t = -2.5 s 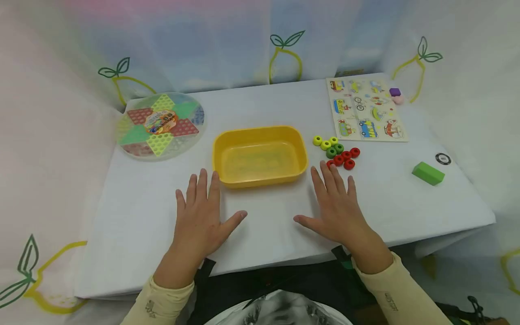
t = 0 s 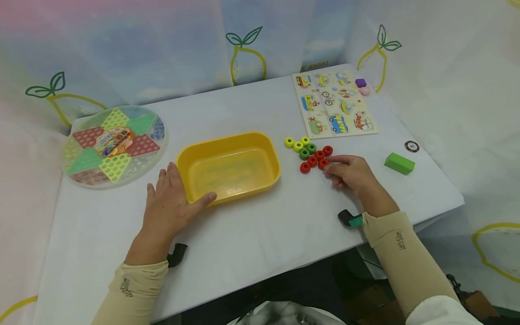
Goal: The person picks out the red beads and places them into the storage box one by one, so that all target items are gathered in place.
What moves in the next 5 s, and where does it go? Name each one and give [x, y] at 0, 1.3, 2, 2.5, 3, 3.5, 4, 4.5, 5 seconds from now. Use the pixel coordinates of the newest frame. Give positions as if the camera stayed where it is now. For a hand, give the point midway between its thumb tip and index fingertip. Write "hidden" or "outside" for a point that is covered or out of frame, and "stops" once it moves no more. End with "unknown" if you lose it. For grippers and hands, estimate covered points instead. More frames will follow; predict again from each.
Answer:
red bead: [323, 163] [325, 156] [222, 151] [192, 157] [194, 170] stops
right hand: [322, 164] [320, 157] [218, 152] [188, 159] [190, 171] [206, 153] [313, 141] [328, 147] [323, 151]

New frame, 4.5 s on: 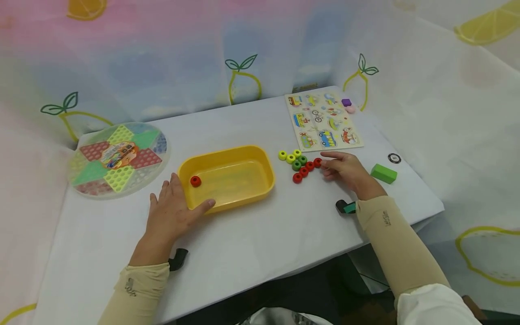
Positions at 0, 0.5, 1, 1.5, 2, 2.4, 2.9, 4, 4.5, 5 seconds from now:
red bead: [318, 162] [318, 163] [318, 163] [313, 156] [256, 148] [215, 163] [207, 179] stops
right hand: [318, 158] [314, 162] [314, 162] [309, 155] [251, 150] [209, 165] [202, 183] [202, 183] [252, 151] [313, 165]

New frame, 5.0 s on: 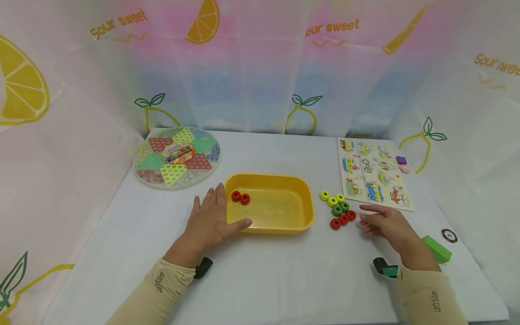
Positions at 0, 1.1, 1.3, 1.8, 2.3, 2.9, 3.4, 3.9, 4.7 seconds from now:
red bead: [351, 215] [353, 214] [358, 205] [323, 186] [278, 181] [257, 188] [257, 196] stops
right hand: [356, 211] [350, 215] [354, 206] [320, 187] [274, 182] [251, 189] [251, 197] [250, 196] [326, 188]

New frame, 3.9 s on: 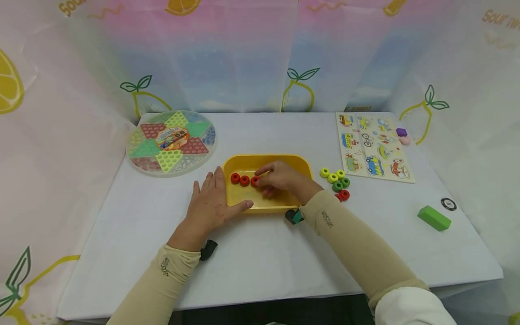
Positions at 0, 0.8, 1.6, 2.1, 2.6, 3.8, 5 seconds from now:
red bead: [344, 194] [344, 194] [347, 194] [351, 188] [312, 164] [271, 182] [271, 182]
right hand: [250, 180] [327, 168] [342, 193] [346, 188] [307, 167] [276, 171] [333, 199]

